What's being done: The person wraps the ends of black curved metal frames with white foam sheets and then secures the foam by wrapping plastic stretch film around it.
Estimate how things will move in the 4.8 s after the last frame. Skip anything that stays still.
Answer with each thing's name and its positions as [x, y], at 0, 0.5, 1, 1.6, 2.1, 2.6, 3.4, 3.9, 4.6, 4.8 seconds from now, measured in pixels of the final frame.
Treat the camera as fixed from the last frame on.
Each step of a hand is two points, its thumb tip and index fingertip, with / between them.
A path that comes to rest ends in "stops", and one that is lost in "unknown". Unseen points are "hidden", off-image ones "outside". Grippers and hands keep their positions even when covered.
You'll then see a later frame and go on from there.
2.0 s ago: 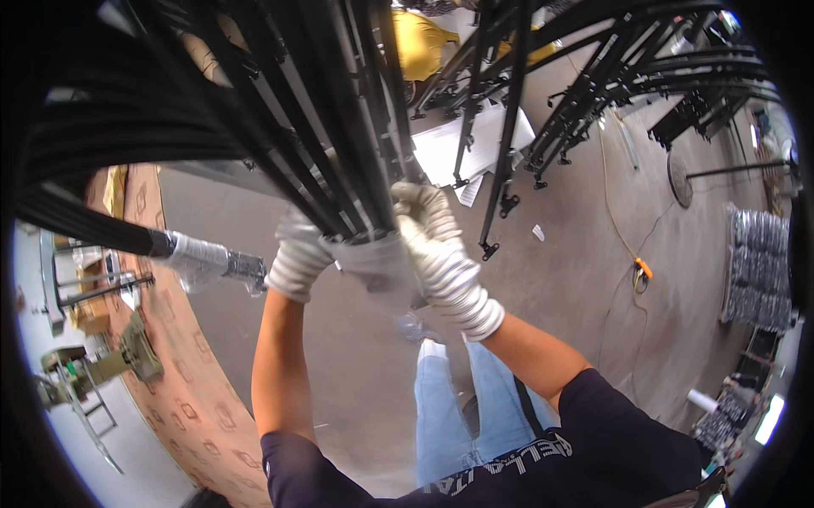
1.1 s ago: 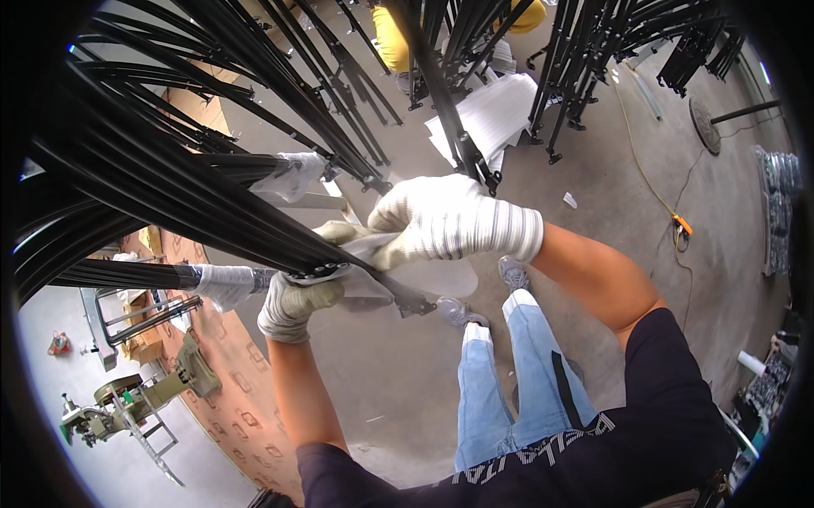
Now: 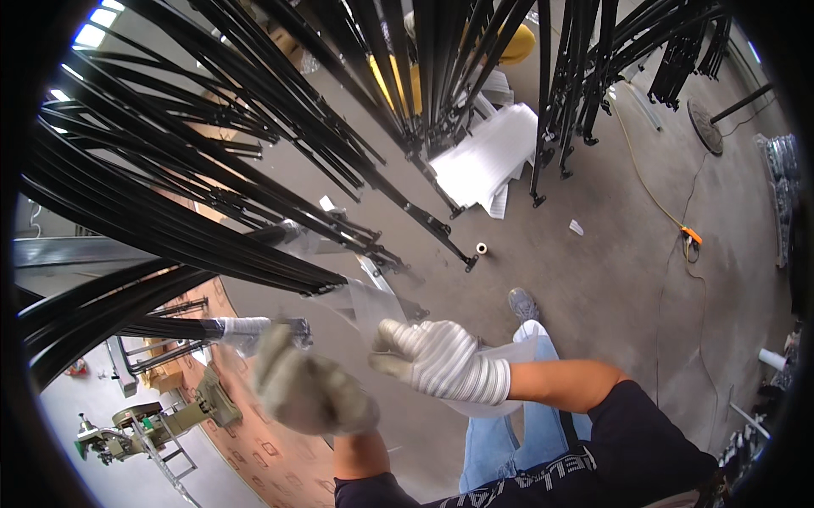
bundle of black curved metal frames: [172, 229] [172, 229] [131, 170] [197, 80] [215, 63] [215, 63] [215, 63] [268, 177] [88, 130] hidden
white foam sheet: [382, 317] [399, 347] [456, 373] [550, 376] [518, 390] [530, 373] [486, 375] [441, 384] [490, 392] [522, 384]
left hand: [319, 347]/[282, 326] [279, 287]/[199, 261] [233, 293]/[187, 271] [383, 290]/[293, 203] [198, 118]/[190, 121] [305, 212]/[307, 207] [372, 278]/[357, 249] [357, 258]/[359, 241] unknown
right hand: [377, 361]/[387, 340] [371, 363]/[379, 347] [423, 356]/[430, 343] [546, 360]/[552, 353] [520, 378]/[529, 368] [528, 358]/[535, 349] [480, 361]/[487, 353] [420, 393]/[422, 378] [438, 393]/[434, 373] [480, 379]/[476, 360]

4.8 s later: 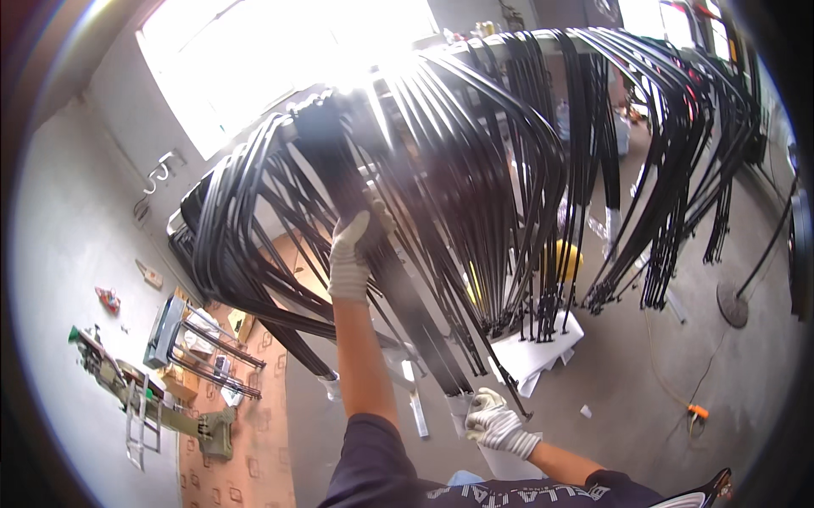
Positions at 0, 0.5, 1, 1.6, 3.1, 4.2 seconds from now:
bundle of black curved metal frames: [369, 241] [388, 245] [417, 299] [442, 274] [452, 276] [427, 315]
white foam sheet: [490, 444] [496, 423] [474, 424] [487, 421] [491, 420] [482, 432]
left hand: [366, 215]/[370, 199] [369, 192]/[372, 188] [367, 296]/[373, 287] [364, 357]/[349, 342] [367, 330]/[369, 317] [425, 352]/[405, 332]
right hand: [470, 435]/[471, 425] [463, 403]/[463, 396] [457, 405]/[456, 400] [478, 393]/[476, 389] [474, 393]/[477, 391] [466, 404]/[466, 400]

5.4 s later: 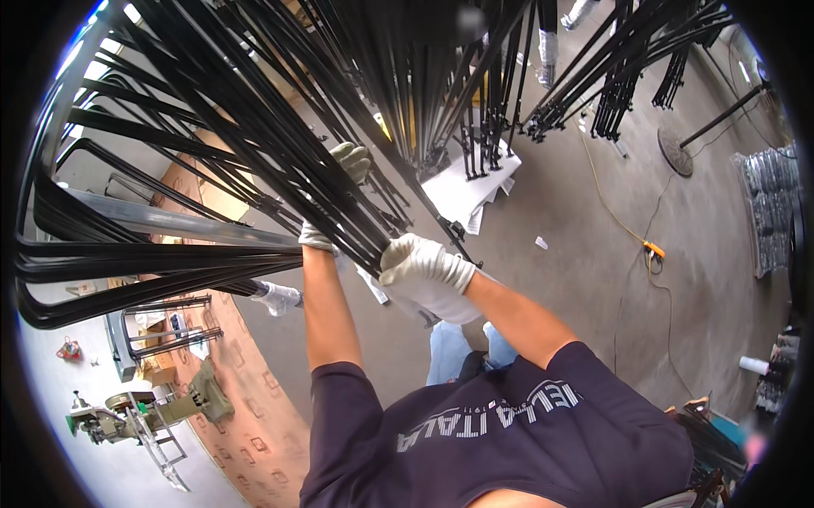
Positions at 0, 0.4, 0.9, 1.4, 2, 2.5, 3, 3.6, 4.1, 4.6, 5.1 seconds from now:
bundle of black curved metal frames: [267, 146] [243, 178] [244, 183] [256, 168] [334, 165] [344, 165] [287, 152] [232, 82] [123, 92] [132, 129] [152, 133]
white foam sheet: [426, 298] [437, 322] [427, 319] [429, 300] [430, 269] [430, 267] [411, 284] [441, 318] [414, 308] [417, 319] [424, 323]
left hand: [303, 180]/[329, 170] [312, 190]/[333, 180] [337, 188]/[353, 178] [354, 208]/[360, 198] [353, 243]/[362, 228] [364, 228]/[362, 204] [329, 214]/[336, 195] [172, 30]/outside unknown
right hand: [384, 283]/[383, 275] [363, 311]/[366, 303] [361, 303]/[365, 296] [371, 286]/[373, 279] [397, 254]/[397, 248] [399, 250]/[398, 244] [381, 272]/[377, 263] [399, 298]/[394, 287] [377, 298]/[373, 291] [365, 307]/[369, 300] [394, 326]/[391, 303]

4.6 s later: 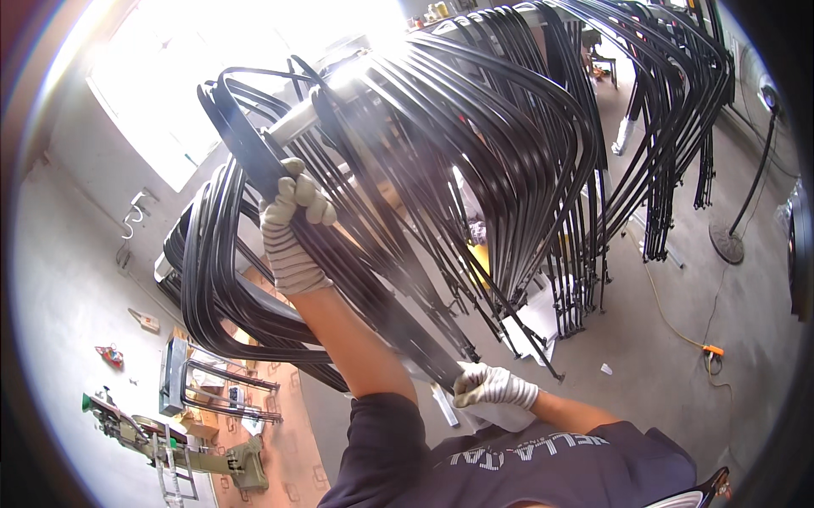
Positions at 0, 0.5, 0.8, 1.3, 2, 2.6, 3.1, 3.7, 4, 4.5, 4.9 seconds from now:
bundle of black curved metal frames: [324, 248] [337, 256] [310, 264] [295, 258] [333, 262] [328, 269] [344, 270] [356, 255] [359, 240] [375, 263] [390, 277]
white foam sheet: [496, 417] [501, 422] [471, 411] stops
small bunch of black curved metal frames: hidden hidden [372, 205] [368, 216] [387, 254] [363, 266] [385, 241] [412, 220] [410, 219] [430, 251] [441, 269]
left hand: [288, 184]/[302, 158] [297, 200]/[312, 175] [278, 208]/[296, 187] [269, 216]/[283, 195] [328, 226]/[333, 216] [299, 197]/[300, 186] [314, 209]/[323, 199] [350, 226]/[356, 219] [399, 261]/[397, 255] [431, 304]/[430, 294] [449, 341]/[444, 332]
right hand: [459, 406]/[461, 402] [477, 422]/[477, 406] [374, 273]/[370, 254] [322, 156]/[323, 169] [277, 138]/[282, 159] [284, 132]/[277, 156] [284, 160]/[303, 155] [376, 204]/[422, 154] [399, 247]/[401, 224] [405, 252]/[406, 247] [446, 315]/[442, 311]

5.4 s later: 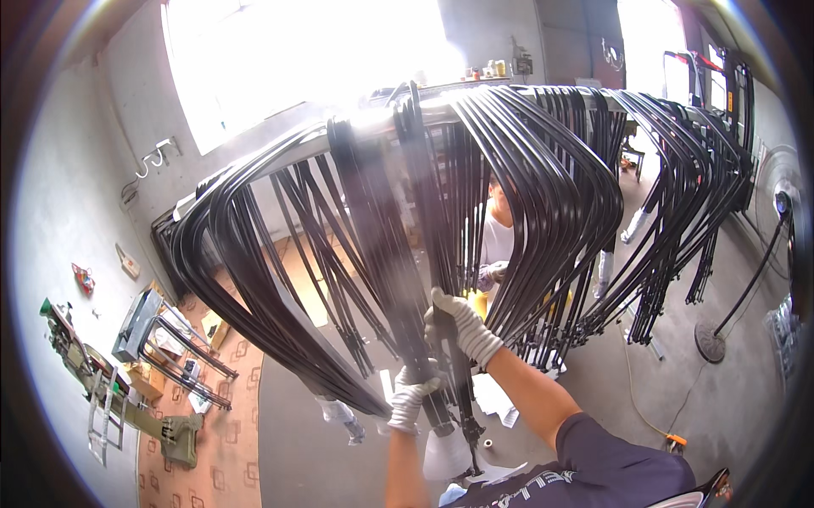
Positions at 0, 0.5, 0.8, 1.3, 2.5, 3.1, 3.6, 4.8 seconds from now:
bundle of black curved metal frames: [388, 260] [386, 259] [392, 267] [397, 267] [378, 266] [383, 274] [380, 270] [404, 327]
single black curved metal frame: [430, 229] [441, 213] [428, 203] [414, 157] [425, 162] [428, 155] [400, 230] hidden
small bunch of black curved metal frames: [445, 279] [438, 283] [438, 283] [438, 283] [438, 283] [438, 283] [438, 283] [443, 327]
left hand: [438, 382]/[430, 364] [440, 364]/[434, 355] [432, 360]/[427, 345] [426, 354]/[420, 340] [411, 360]/[402, 349] [419, 355]/[416, 353] [420, 363]/[417, 356] [433, 372]/[432, 362]
right hand: [436, 293]/[431, 317] [414, 222]/[429, 213] [408, 137]/[411, 139] [378, 54]/[374, 71] [392, 101]/[391, 108] [372, 93]/[370, 99] [383, 119]/[376, 108] [440, 343]/[431, 340]

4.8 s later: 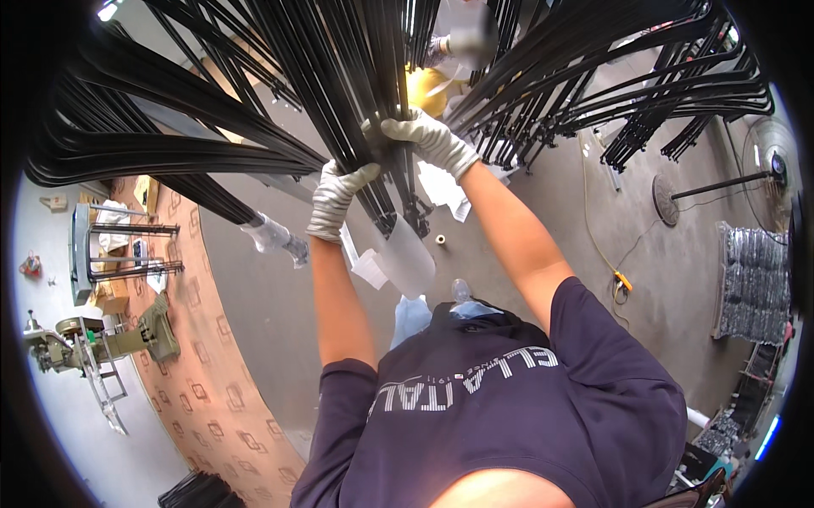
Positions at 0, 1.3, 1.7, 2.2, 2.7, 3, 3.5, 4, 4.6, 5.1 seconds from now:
bundle of black curved metal frames: [331, 108] [359, 139] [352, 137] [343, 134] [317, 129] [309, 130] [305, 145] [291, 146] [325, 149] [358, 170]
white foam sheet: [401, 260] [393, 221] [415, 222] [395, 232] [360, 220] [356, 220] [378, 223] [387, 230] [398, 227] [407, 235]
small bunch of black curved metal frames: [388, 102] [420, 148] stops
left hand: [377, 166]/[374, 153] [383, 210]/[375, 187] [398, 200]/[384, 184] [381, 230]/[377, 220] [351, 188]/[358, 182] [340, 190]/[351, 185] [383, 199]/[380, 178] [344, 197]/[323, 177] [359, 227]/[371, 222] [387, 232]/[383, 228]
right hand: [385, 125]/[371, 122] [405, 209]/[419, 183] [423, 216]/[420, 207] [404, 222]/[399, 210] [408, 170]/[401, 162] [379, 216]/[392, 183] [379, 202]/[381, 185] [385, 214]/[386, 207] [395, 209]/[395, 193] [398, 225]/[391, 215]

